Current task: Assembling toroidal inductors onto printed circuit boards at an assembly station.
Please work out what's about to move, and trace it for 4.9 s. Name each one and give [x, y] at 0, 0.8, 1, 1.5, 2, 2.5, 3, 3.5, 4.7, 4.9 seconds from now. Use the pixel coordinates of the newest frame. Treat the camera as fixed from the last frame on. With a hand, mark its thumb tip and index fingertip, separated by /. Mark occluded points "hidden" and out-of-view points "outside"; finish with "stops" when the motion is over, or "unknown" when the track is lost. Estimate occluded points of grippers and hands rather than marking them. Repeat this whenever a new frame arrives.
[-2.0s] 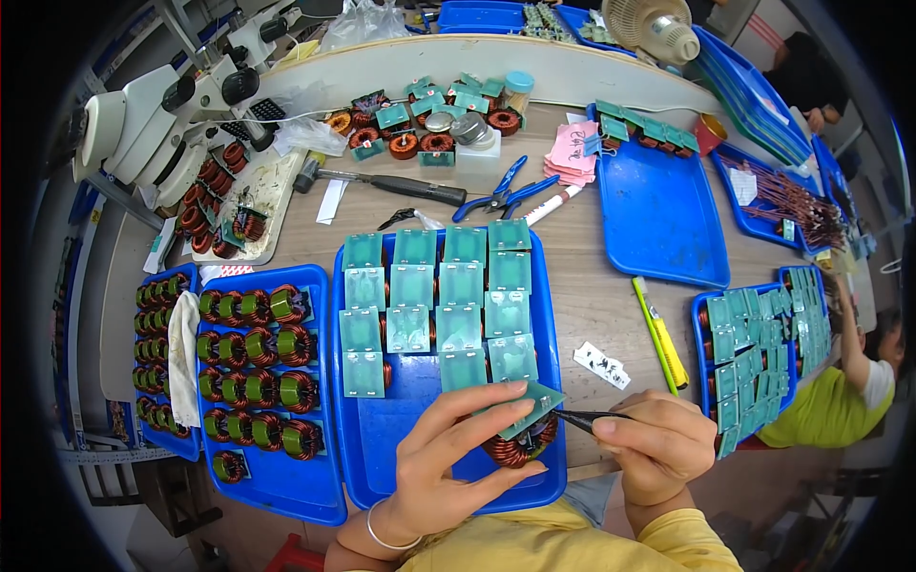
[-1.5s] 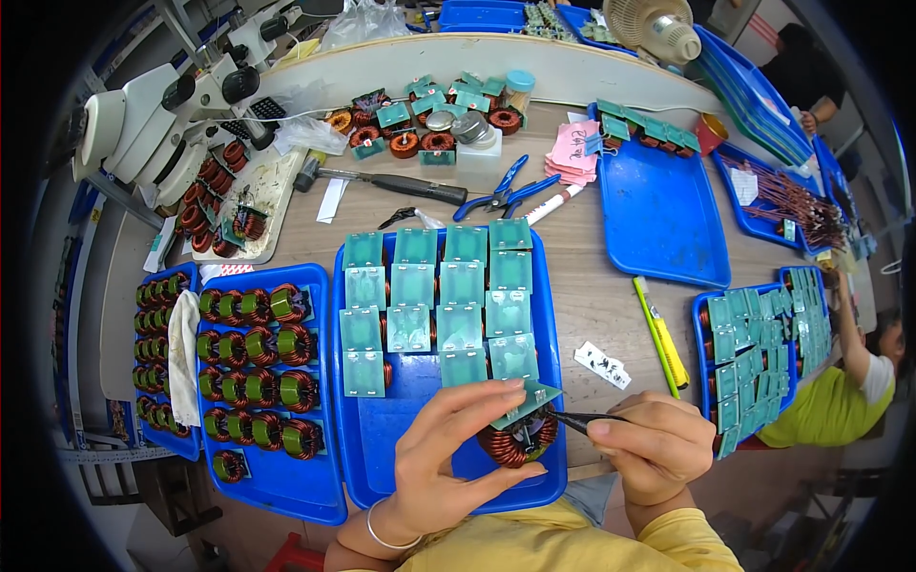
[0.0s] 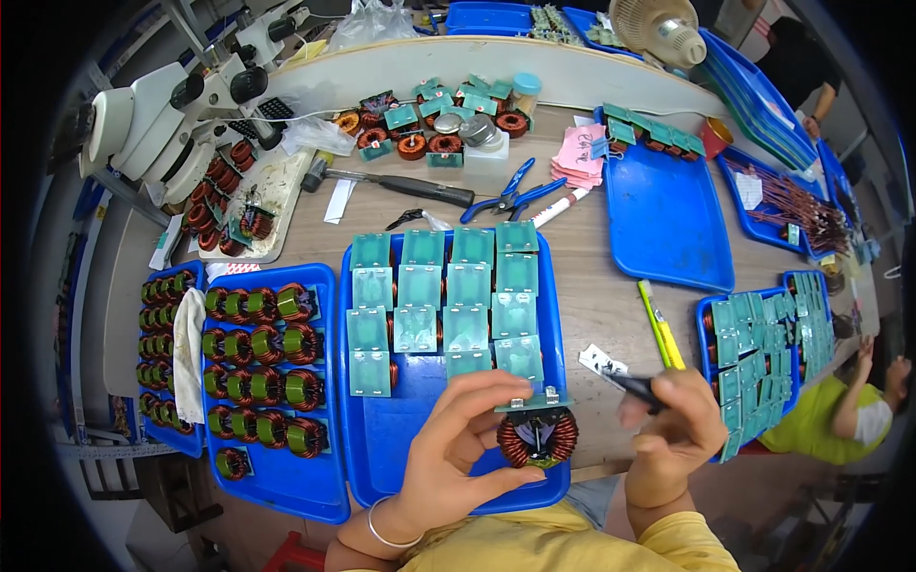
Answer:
toroidal inductor on green circuit board: [537, 432] [540, 435] [544, 435] [544, 436] [559, 436] [550, 444] [532, 436] [550, 444] [591, 455] [598, 451]
black tweezers: [634, 386] [607, 370] [615, 371] [620, 382] [636, 375] [616, 378] [627, 354] [629, 354] [625, 376] [644, 368]
left hand: [542, 476]/[530, 390] [539, 484]/[526, 388] [542, 481]/[529, 385] [540, 485]/[531, 388] [551, 482]/[535, 381] [552, 487]/[547, 407] [552, 482]/[521, 400] [575, 494]/[534, 408] [608, 507]/[586, 408] [605, 504]/[584, 406]
right hand: [596, 455]/[635, 388] [550, 471]/[612, 365] [550, 474]/[621, 368] [551, 472]/[628, 379] [555, 475]/[645, 371] [551, 494]/[622, 379] [584, 450]/[639, 344] [583, 467]/[642, 344] [607, 507]/[634, 349] [601, 495]/[656, 350]

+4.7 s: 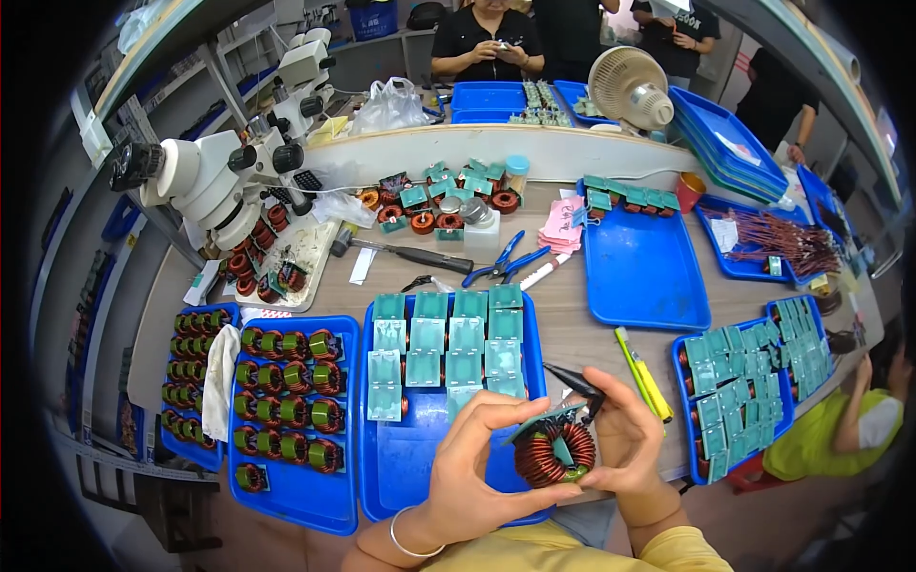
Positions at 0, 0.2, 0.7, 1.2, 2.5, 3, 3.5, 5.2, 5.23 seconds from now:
toroidal inductor on green circuit board: [552, 448] [558, 443] [569, 447] [561, 451] [556, 444] [557, 445] [566, 440] [272, 491] [274, 489]
black tweezers: [577, 386] [591, 379] [605, 385] [602, 380] [617, 370] [578, 381] [590, 384] [570, 337] [571, 337]
left hand: [572, 495]/[542, 405] [569, 492]/[540, 404] [567, 495]/[547, 405] [573, 494]/[565, 409] [565, 481]/[558, 405] [570, 486]/[556, 409] [567, 480]/[551, 407] [291, 508]/[260, 477] [290, 509]/[260, 478]
right hand: [570, 493]/[587, 368] [566, 484]/[601, 365] [567, 484]/[618, 372] [573, 481]/[614, 370] [611, 468]/[627, 359] [565, 482]/[584, 373] [571, 482]/[594, 377] [577, 381]/[578, 324] [576, 380]/[577, 323]

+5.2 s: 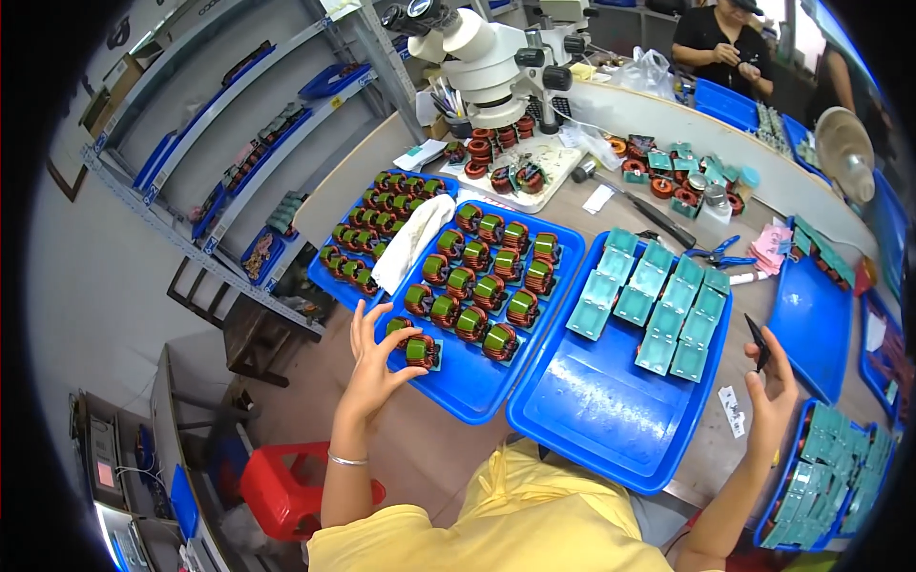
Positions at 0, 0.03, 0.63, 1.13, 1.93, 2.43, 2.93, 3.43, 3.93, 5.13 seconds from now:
black tweezers: [757, 340] [758, 340] [751, 339] [749, 345] [784, 360] [785, 366] [788, 374] [780, 375] [761, 422] [743, 410]
toroidal inductor on green circuit board: [655, 353] [655, 353] [655, 353] [649, 362] [731, 390] [729, 394] [730, 399] [728, 409] [724, 409] [711, 404]
left hand: [429, 376]/[418, 334] [426, 376]/[416, 335] [593, 380]/[605, 338] [639, 379]/[652, 341] [711, 431]/[738, 355] [703, 440]/[724, 365] [704, 445]/[725, 365] [705, 450]/[729, 377] [705, 449]/[735, 378] [697, 450]/[725, 379]
right hand: [746, 380]/[766, 333] [746, 379]/[765, 332] [736, 366]/[756, 331] [730, 370]/[754, 334] [713, 431]/[793, 355] [711, 436]/[794, 363] [706, 439]/[798, 371] [694, 460]/[790, 370] [750, 439]/[770, 424] [734, 430]/[753, 409]

